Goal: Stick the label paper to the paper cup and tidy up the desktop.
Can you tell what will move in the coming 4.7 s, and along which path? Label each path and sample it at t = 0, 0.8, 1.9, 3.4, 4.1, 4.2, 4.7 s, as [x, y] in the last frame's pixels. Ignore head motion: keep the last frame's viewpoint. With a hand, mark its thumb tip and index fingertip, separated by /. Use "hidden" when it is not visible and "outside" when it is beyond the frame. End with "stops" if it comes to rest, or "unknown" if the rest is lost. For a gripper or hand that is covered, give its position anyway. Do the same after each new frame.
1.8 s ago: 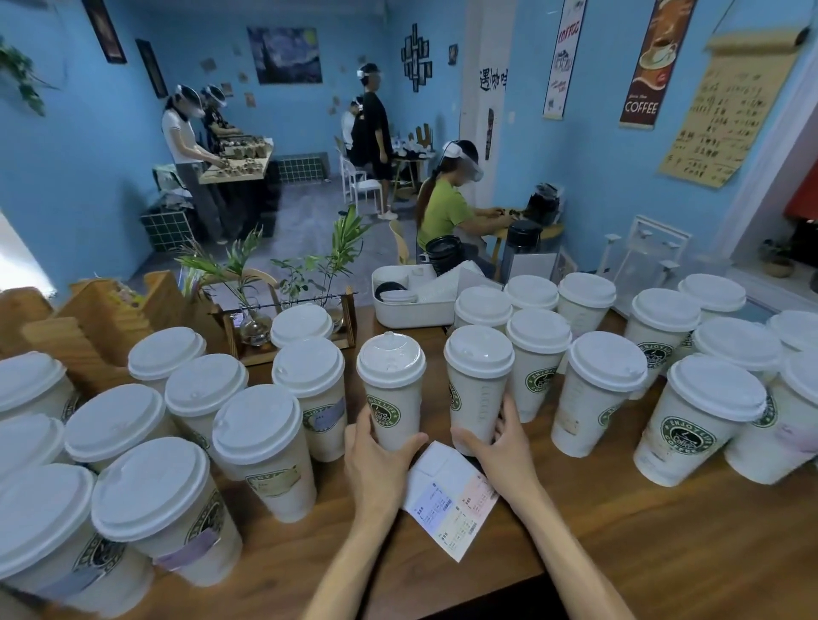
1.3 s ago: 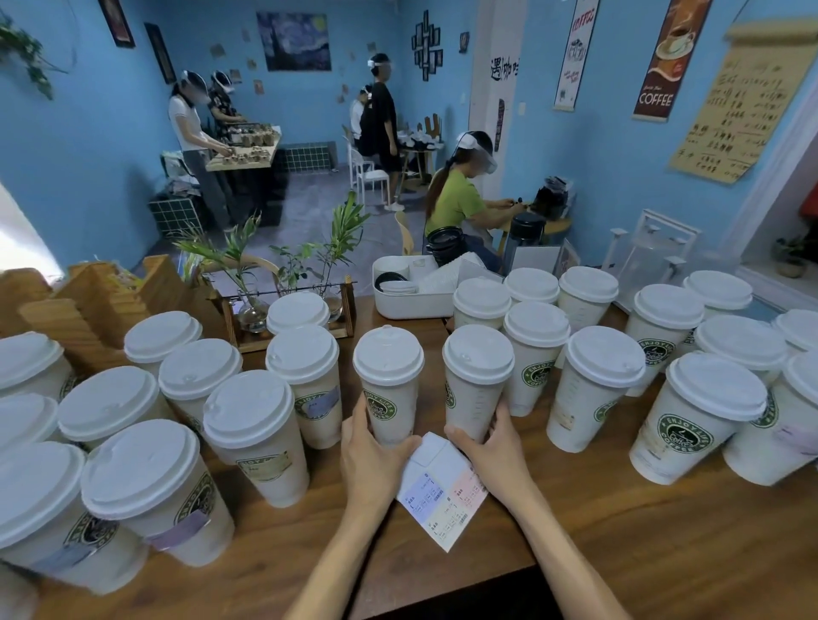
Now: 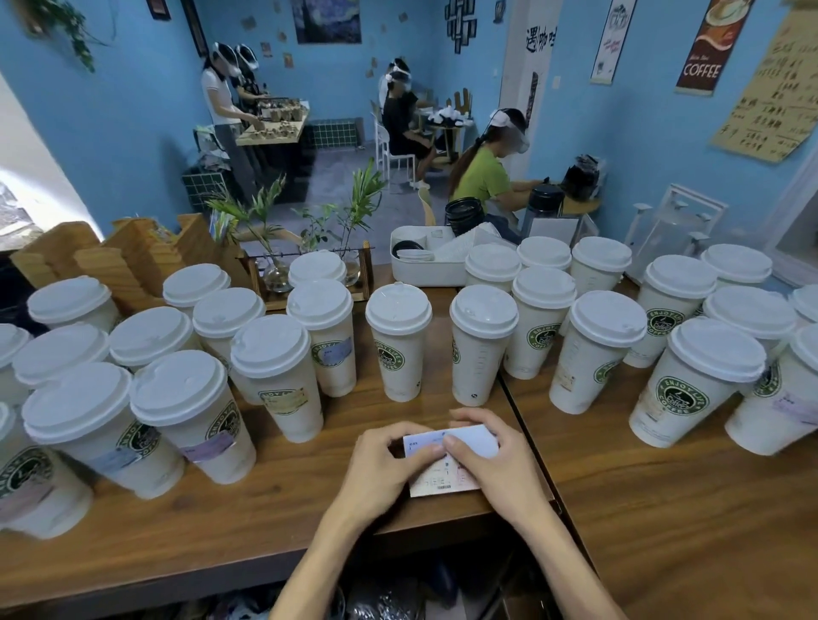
white sheet of labels: [450, 460] [412, 453] [425, 450] [391, 444] [367, 436] stops
small blue-purple label: [426, 441] [404, 415] [452, 402] [415, 412] [410, 400] [409, 398] [398, 395]
left hand: [443, 447]/[443, 440] [411, 417]/[404, 400] [431, 412]/[442, 412] [406, 414]/[419, 422] [402, 404]/[397, 407] [400, 401]/[396, 404] [391, 395]/[389, 396]
right hand: [443, 439]/[450, 413] [431, 430]/[429, 416] [436, 435]/[435, 414] [414, 424]/[416, 415] [409, 400]/[413, 398] [407, 399]/[413, 395] [408, 392]/[413, 395]

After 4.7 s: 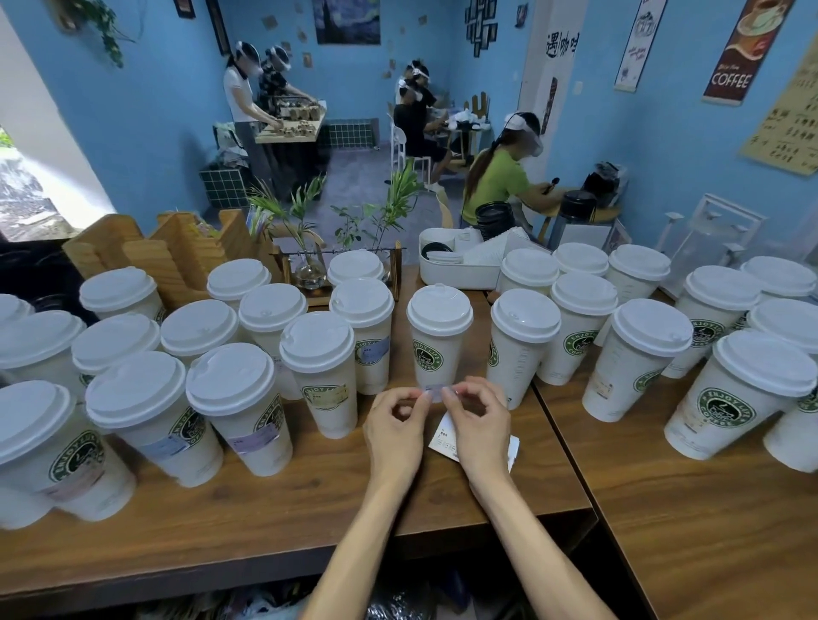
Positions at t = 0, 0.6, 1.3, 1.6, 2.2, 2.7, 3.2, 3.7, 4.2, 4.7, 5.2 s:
white sheet of labels: [460, 445] [460, 445] [460, 445] [460, 445] [460, 445] [460, 445] [460, 445] [460, 445] [511, 447] [538, 458] [583, 464]
small blue-purple label: [436, 395] [436, 377] [439, 365] [435, 363] stops
small pink label: hidden hidden hidden hidden hidden hidden hidden hidden hidden [510, 462] [520, 440]
left hand: [428, 395]/[426, 397] [430, 380]/[428, 379] [428, 365]/[426, 368] [424, 363]/[420, 363] [424, 358]/[403, 334] [414, 363]/[407, 337] [415, 364]/[406, 337] [419, 375]/[405, 349] [477, 451]/[490, 430] [489, 453]/[490, 443] [502, 432]/[499, 431]
right hand: [446, 393]/[451, 396] [445, 373]/[449, 378] [443, 363]/[453, 366] [440, 365]/[463, 363] [444, 355]/[458, 335] [453, 363]/[463, 341] [452, 365]/[464, 344] [464, 380]/[468, 356] [494, 436]/[476, 421] [501, 466]/[502, 449] [524, 437]/[521, 437]

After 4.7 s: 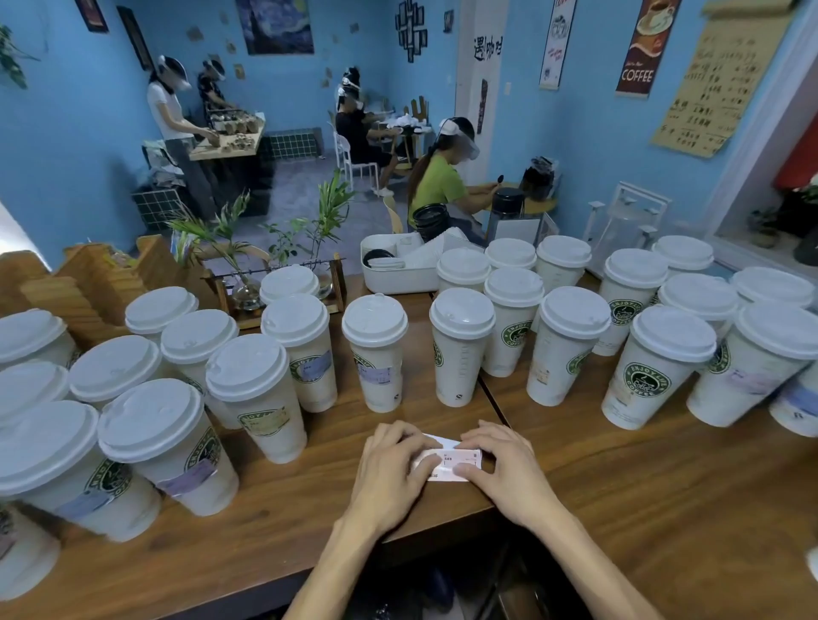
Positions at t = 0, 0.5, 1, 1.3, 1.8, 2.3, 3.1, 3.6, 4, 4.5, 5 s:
white sheet of labels: [447, 461] [466, 465] [480, 462] [484, 464] [474, 457] [476, 466] [478, 454] [477, 432] [476, 428] [488, 432] [493, 440]
small pink label: [461, 460] [466, 437] [471, 437] [472, 438] [468, 427] [463, 434] [456, 425] [452, 411] [456, 410] [465, 415] [470, 419]
left hand: [439, 454]/[441, 444] [447, 432]/[445, 432] [458, 430]/[456, 433] [456, 426]/[460, 436] [455, 419]/[462, 420] [463, 423]/[461, 429] [453, 432]/[440, 420] [444, 417]/[435, 416] [449, 418]/[448, 408] [466, 443]/[462, 415] [465, 448]/[463, 426]
right hand: [454, 465]/[453, 447] [471, 433]/[467, 434] [471, 427]/[471, 435] [470, 423]/[470, 435] [469, 436]/[464, 425] [469, 441]/[467, 441] [476, 436]/[494, 406] [476, 417]/[500, 380] [475, 413]/[453, 406] [466, 425]/[470, 436] [463, 429]/[463, 399]

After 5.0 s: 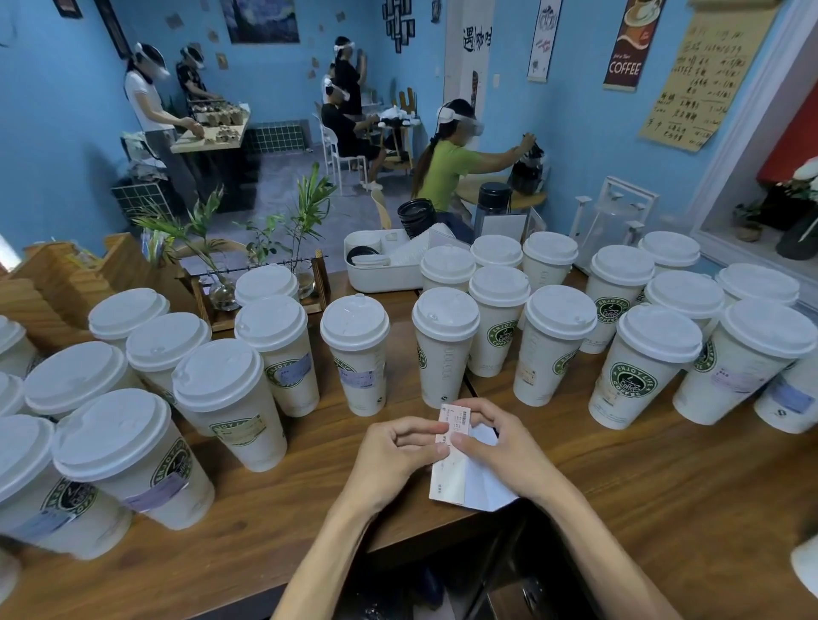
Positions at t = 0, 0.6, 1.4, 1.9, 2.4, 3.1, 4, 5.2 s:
white sheet of labels: [467, 465] [460, 468] [464, 483] [451, 487] [459, 503] [459, 503] [457, 512] [408, 509]
small pink label: [454, 423] [446, 441] [443, 449] [441, 446] [440, 449] [441, 449] [441, 447] [467, 436]
left hand: [449, 454]/[447, 430] [442, 451]/[441, 426] [443, 453]/[441, 445] [440, 444]/[447, 439] [441, 448]/[440, 432] [427, 447]/[440, 434] [429, 443]/[438, 435] [380, 446]/[402, 449]
right hand: [446, 434]/[448, 402] [441, 461]/[441, 420] [443, 449]/[450, 449] [446, 449]/[448, 458] [443, 446]/[440, 455] [449, 444]/[443, 457] [445, 442]/[442, 454] [472, 425]/[471, 436]

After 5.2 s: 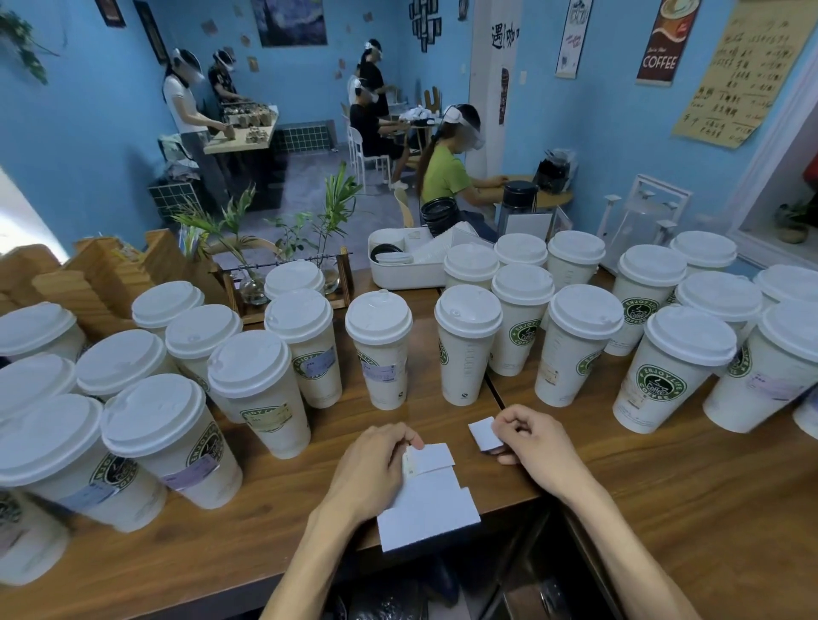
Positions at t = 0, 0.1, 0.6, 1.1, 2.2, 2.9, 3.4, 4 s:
small pink label: [487, 433] [486, 432] [474, 411] [470, 417] [478, 405] [474, 376] [466, 370] [469, 367]
left hand: [401, 439]/[422, 443] [394, 438]/[415, 437] [473, 419]/[479, 415] [461, 417]/[463, 417] [472, 400]/[462, 400] [464, 367]/[432, 342] [455, 361]/[434, 339] [458, 359]/[442, 342]
right hand: [492, 423]/[491, 433] [493, 422]/[493, 433] [476, 416]/[475, 424] [461, 442]/[485, 405] [487, 407]/[493, 404] [485, 368]/[489, 371] [473, 364]/[478, 368] [478, 361]/[483, 368]

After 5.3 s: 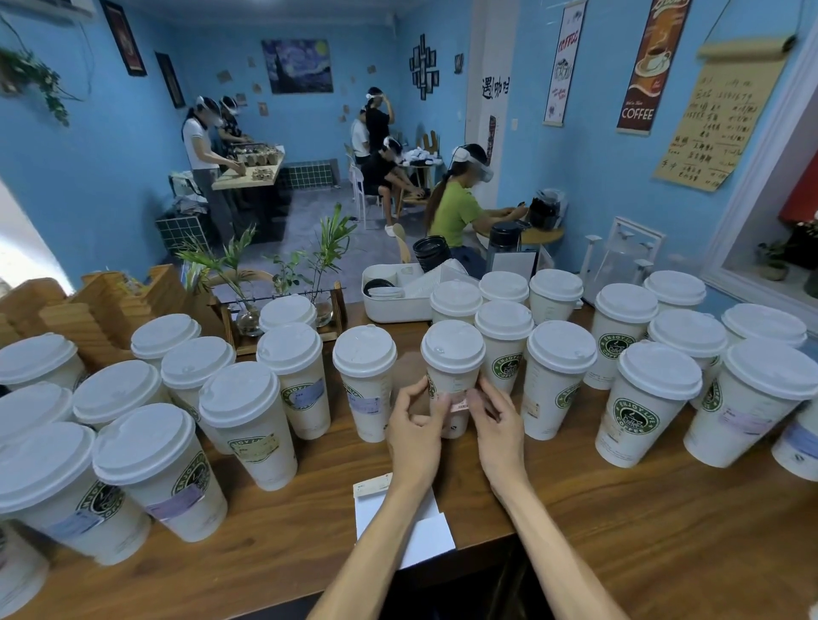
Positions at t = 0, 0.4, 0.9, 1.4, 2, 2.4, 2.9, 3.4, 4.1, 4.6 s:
white lidded paper cup with green logo: [452, 377] [454, 378] [454, 377] [454, 378] [446, 381] [450, 383] [437, 418] [338, 436] [314, 432] [314, 432]
white sheet of labels: [414, 524] [414, 524] [414, 524] [414, 524] [414, 524] [405, 534] [358, 566] [301, 602] [333, 596] [416, 571]
small pink label: [456, 403] [452, 403] [454, 401] [455, 401] [451, 401] [453, 405] [441, 445] [346, 461] [320, 458] [320, 458]
left hand: [444, 393]/[429, 382] [435, 397]/[428, 380] [454, 400]/[432, 378] [445, 401]/[433, 388] [408, 435]/[421, 411] [407, 484]/[407, 451] [356, 505]/[374, 484] [307, 533]/[313, 507] [344, 532]/[349, 502] [418, 506]/[422, 483]
right hand: [471, 395]/[477, 373] [469, 399]/[478, 376] [456, 408]/[479, 378] [465, 406]/[478, 380] [447, 426]/[476, 386] [436, 429]/[463, 388] [420, 477]/[446, 423] [334, 497]/[354, 441] [349, 491]/[374, 436] [412, 477]/[413, 469]

